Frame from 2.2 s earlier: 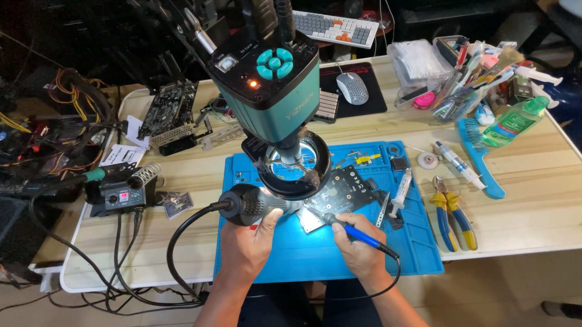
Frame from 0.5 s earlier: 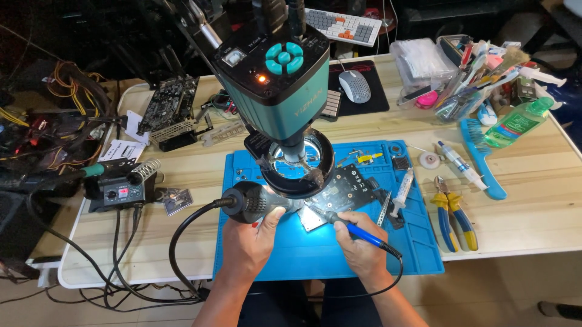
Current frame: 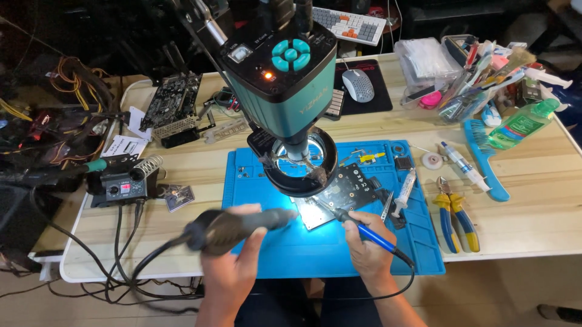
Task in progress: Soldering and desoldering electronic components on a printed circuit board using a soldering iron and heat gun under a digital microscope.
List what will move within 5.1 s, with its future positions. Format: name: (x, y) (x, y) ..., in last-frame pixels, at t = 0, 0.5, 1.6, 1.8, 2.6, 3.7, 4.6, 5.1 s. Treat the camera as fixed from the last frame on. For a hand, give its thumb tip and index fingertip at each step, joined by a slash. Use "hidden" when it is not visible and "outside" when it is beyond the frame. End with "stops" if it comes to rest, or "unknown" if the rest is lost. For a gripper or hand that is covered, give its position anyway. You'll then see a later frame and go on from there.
black hot air gun: (236, 226) outside (15, 235) (26, 221) (88, 190) (100, 184) hidden hidden
blue-handled soldering iron: (358, 226) (364, 223) (361, 227) (369, 227) (366, 231) (363, 231) (269, 254) (253, 236)
left hand: (259, 230)/(258, 211) outside unknown
right hand: (349, 221)/(350, 213) (356, 216)/(359, 211) (358, 224)/(359, 218) (363, 222)/(364, 216) (358, 224)/(362, 217) (353, 229)/(358, 221) (365, 239)/(368, 220) (393, 212)/(398, 189)

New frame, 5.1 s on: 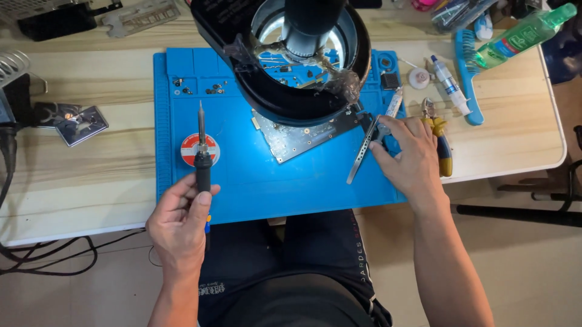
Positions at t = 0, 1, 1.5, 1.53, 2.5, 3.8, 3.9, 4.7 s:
white flux syringe: (392, 109) (319, 149) (314, 151) (314, 151) stops
right hand: (374, 144)/(381, 116) (349, 173)/(333, 149) (344, 180)/(329, 155) (343, 180)/(329, 155) (340, 183)/(328, 156) (340, 184)/(330, 156) (340, 185)/(331, 158) (345, 184)/(333, 155)

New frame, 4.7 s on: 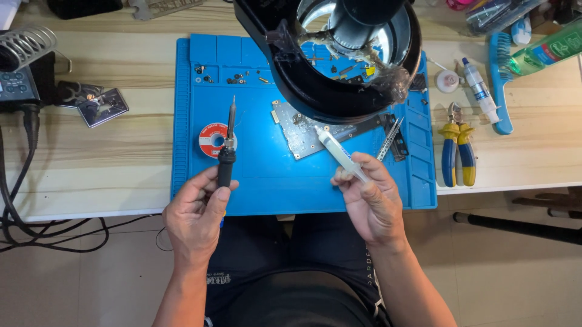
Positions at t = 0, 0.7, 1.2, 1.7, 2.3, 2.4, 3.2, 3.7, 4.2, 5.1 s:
blue-handled soldering iron: (225, 174) (225, 184) (288, 199) (206, 170) (210, 169) stops
white flux syringe: (339, 153) (425, 133) (421, 127) stops
metal tweezers: (389, 140) (389, 140) (399, 146) (375, 149) (339, 142) (336, 142) (328, 138) (325, 138) (327, 140) (322, 137)
left hand: (228, 189)/(224, 170) (227, 201)/(221, 180) (289, 219)/(284, 190) (210, 189)/(205, 170) stops
right hand: (366, 186)/(354, 155) (398, 162)/(415, 138) (370, 165)/(388, 145) (384, 177)/(378, 152) (356, 152)/(348, 137) (355, 150)/(346, 135) (348, 147)/(341, 136) (351, 150)/(340, 141) (351, 150)/(340, 141) (339, 146)/(329, 138)

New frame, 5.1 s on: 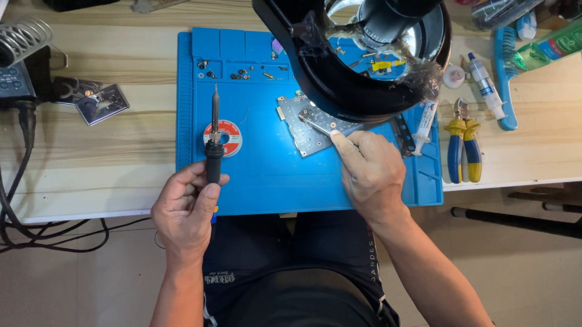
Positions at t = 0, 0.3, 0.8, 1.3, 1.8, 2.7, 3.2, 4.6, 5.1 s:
black hot air gun: hidden hidden hidden hidden hidden outside outside (150, 303) (201, 287)
blue-handled soldering iron: (214, 167) (214, 167) (213, 167) (213, 166) (210, 166) (320, 209) (354, 180) outside outside
metal tweezers: (328, 134) (327, 132) (330, 133) (332, 134) (355, 133) (393, 136) stops
left hand: (215, 185)/(208, 164) (215, 185)/(208, 164) (215, 185)/(208, 164) (215, 184)/(206, 163) (212, 185)/(205, 164) (318, 236)/(315, 213) outside unknown
right hand: (344, 142)/(333, 134) (344, 141)/(333, 131) (348, 141)/(338, 132) (343, 143)/(337, 133) (367, 144)/(357, 129) (319, 219)/(313, 202) (341, 184)/(351, 154) outside outside

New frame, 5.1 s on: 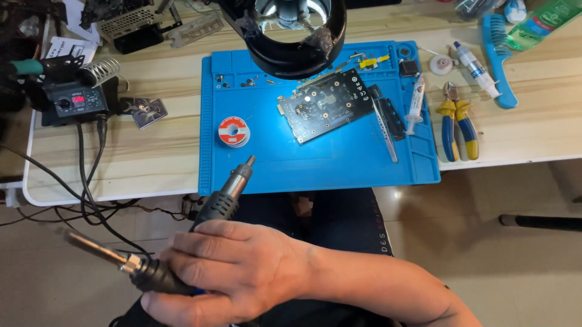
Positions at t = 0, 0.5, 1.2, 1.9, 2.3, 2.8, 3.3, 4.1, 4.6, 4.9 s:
black hot air gun: (205, 223) (162, 229) (214, 140) (226, 122) (232, 116) (237, 111) (239, 112) (243, 110) stops
blue-handled soldering iron: (168, 279) (292, 209) (360, 131) (348, 131) (348, 131) (348, 133) (348, 136) stops
right hand: (168, 293)/(152, 298) (286, 223)/(270, 208) (350, 127)/(350, 119) (334, 128)/(335, 121) (334, 128)/(335, 121) (334, 129)/(335, 121) (335, 129)/(335, 125) (333, 134)/(333, 125) stops

